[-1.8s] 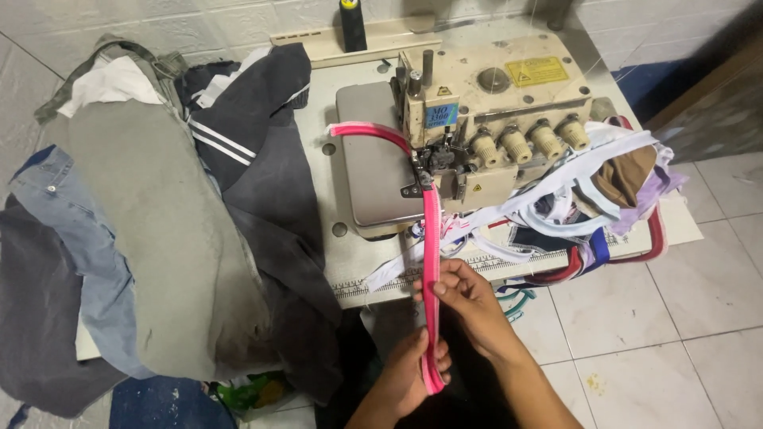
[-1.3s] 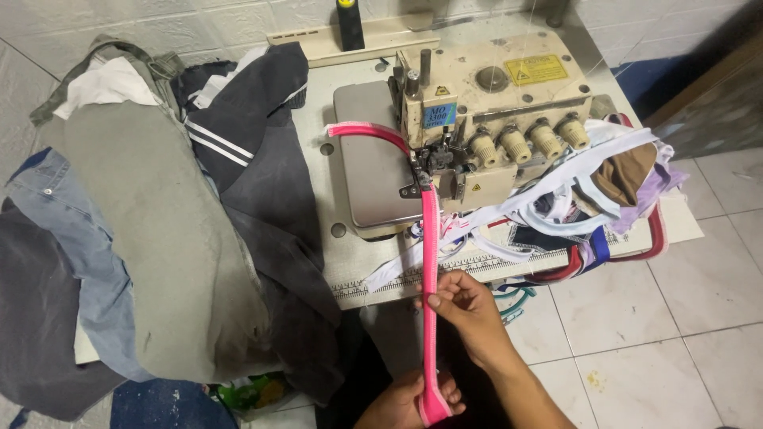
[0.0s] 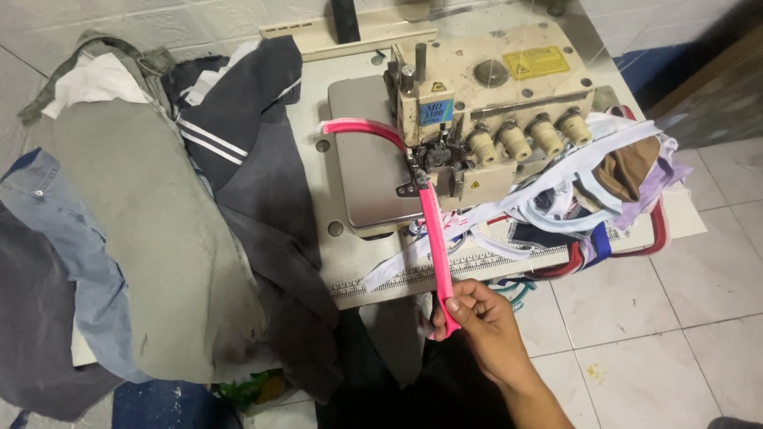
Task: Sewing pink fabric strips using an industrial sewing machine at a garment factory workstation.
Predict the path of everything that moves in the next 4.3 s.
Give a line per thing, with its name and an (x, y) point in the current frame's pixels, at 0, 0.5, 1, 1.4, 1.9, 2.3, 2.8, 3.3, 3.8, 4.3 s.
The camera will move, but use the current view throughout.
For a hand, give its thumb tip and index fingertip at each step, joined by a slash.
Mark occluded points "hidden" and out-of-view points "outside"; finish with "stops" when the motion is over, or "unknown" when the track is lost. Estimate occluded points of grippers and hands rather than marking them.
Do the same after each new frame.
pink fabric strip: (434, 232) (430, 236) (429, 232) (431, 226) (427, 224) (427, 216) (427, 214) (425, 227) (421, 214) (424, 213)
right hand: (450, 301)/(447, 304) (442, 308)/(435, 312) (443, 310)/(436, 311) (451, 313)/(448, 311) (442, 306)/(441, 305) (435, 257)/(431, 255) (433, 279)/(439, 276) (447, 325)/(449, 324) (431, 281)/(421, 271) (432, 274)/(428, 282)

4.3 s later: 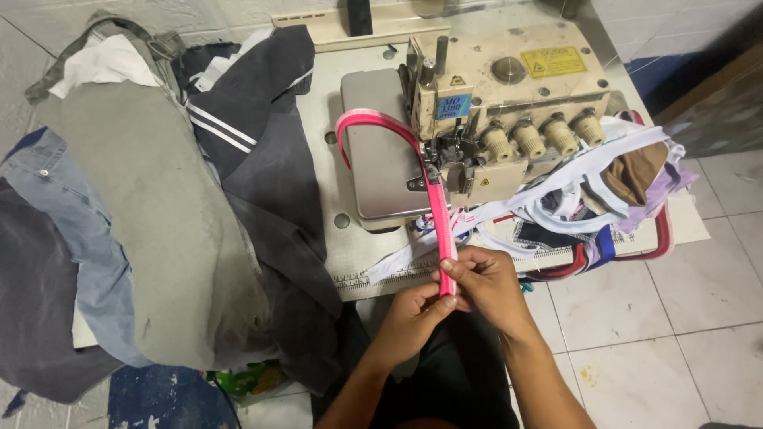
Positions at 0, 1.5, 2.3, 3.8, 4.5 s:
left hand: (457, 298)/(471, 296) (405, 280)/(407, 280) (393, 272)/(397, 274) (442, 300)/(430, 266) (446, 304)/(427, 272)
right hand: (443, 263)/(438, 272) (464, 308)/(449, 315) (443, 253)/(429, 264) (438, 280)/(428, 282) (442, 253)/(432, 261)

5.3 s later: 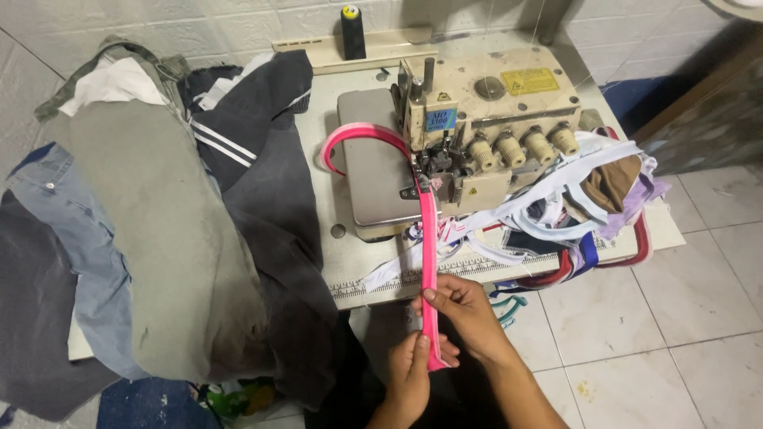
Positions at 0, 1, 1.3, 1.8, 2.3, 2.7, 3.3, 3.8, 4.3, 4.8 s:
pink fabric strip: (427, 203) (426, 199) (426, 200) (426, 199) (425, 196) (388, 125) (389, 125) (390, 125) (388, 124) (385, 118)
left hand: (424, 335)/(445, 341) (438, 332)/(442, 329) (425, 327)/(419, 322) (439, 339)/(443, 350) (442, 345)/(445, 345) (431, 349)/(433, 348) (430, 303)/(429, 290) (438, 285)/(442, 288) (428, 287)/(437, 298) (449, 319)/(446, 326)
right hand: (424, 293)/(422, 299) (435, 259)/(430, 261) (436, 267)/(432, 268) (433, 301)/(427, 312) (434, 285)/(427, 297) (432, 256)/(426, 260) (445, 297)/(449, 301) (431, 312)/(435, 308) (451, 290)/(443, 274) (438, 296)/(433, 304)

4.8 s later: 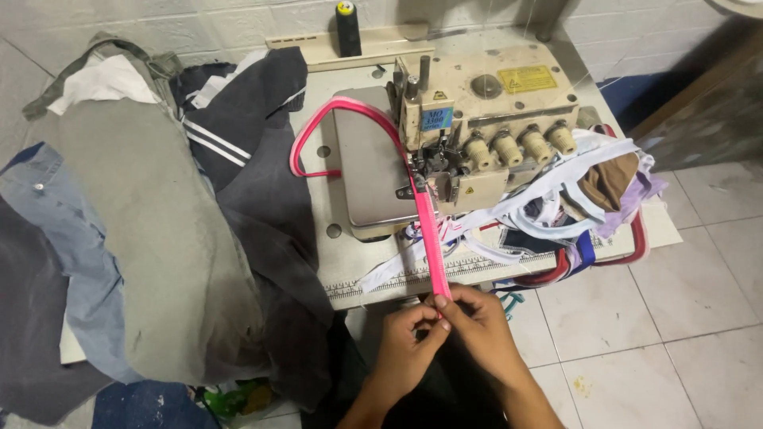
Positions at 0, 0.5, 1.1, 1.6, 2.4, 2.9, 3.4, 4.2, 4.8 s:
pink fabric strip: (381, 119) (379, 118) (362, 101) (369, 101) (365, 104) (365, 99) (362, 93) (377, 114) (425, 205)
left hand: (447, 322)/(444, 330) (436, 327)/(438, 329) (394, 373)/(394, 383) (247, 396)/(257, 372) (146, 366)/(147, 347) unknown
right hand: (437, 299)/(432, 307) (441, 296)/(432, 307) (426, 245)/(415, 260) (432, 237)/(421, 247) (432, 241)/(420, 251) (431, 240)/(419, 249) (431, 246)/(422, 259) (446, 261)/(431, 283) (440, 256)/(431, 280)

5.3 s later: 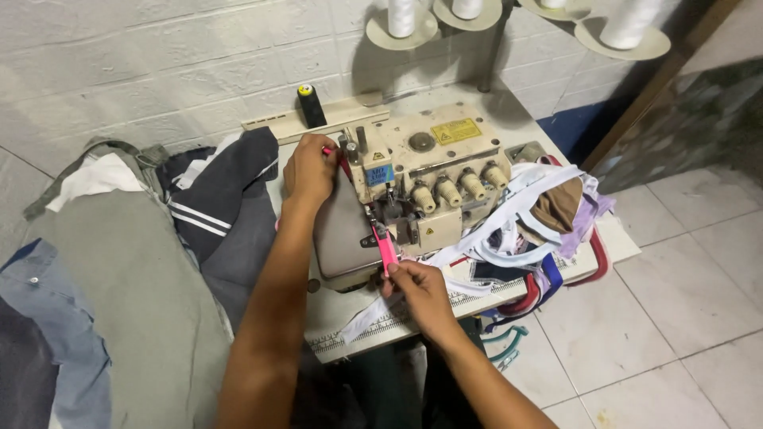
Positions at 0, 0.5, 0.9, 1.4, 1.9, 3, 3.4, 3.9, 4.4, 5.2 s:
pink fabric strip: (346, 167) (332, 158) (288, 176) (298, 343) (440, 375) (404, 315) (380, 288) (391, 291) stops
left hand: (337, 151)/(335, 152) (316, 140)/(315, 143) (247, 157)/(249, 159) (258, 363)/(265, 370) (443, 408)/(442, 403) (191, 327)/(190, 312) (238, 235)/(236, 222) (289, 218)/(290, 213) stops
right hand: (386, 265)/(380, 287) (394, 252)/(388, 277) (405, 280)/(409, 303) (360, 295)/(335, 280) (473, 252)/(473, 264) (623, 259)/(616, 265) (531, 213)/(527, 210) (511, 219)/(508, 219) stops

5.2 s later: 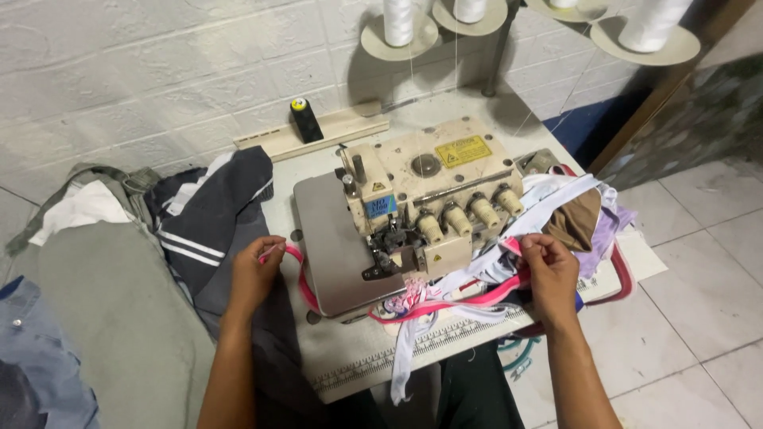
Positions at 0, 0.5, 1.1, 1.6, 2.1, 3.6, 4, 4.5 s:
pink fabric strip: (399, 318) (397, 317) (399, 318) (395, 319) (402, 323) (400, 316) (388, 349) (409, 344)
left hand: (284, 245)/(284, 240) (284, 245)/(286, 239) (285, 240)/(284, 236) (265, 246)/(262, 238) (83, 396)/(47, 387) (261, 271)/(261, 267) (289, 416)/(290, 410) (375, 390)/(368, 337)
right hand: (529, 238)/(526, 237) (528, 236)/(526, 236) (529, 237)/(528, 236) (517, 243)/(515, 237) (651, 244)/(642, 249) (504, 288)/(503, 288) (408, 377)/(416, 350) (377, 383)/(374, 403)

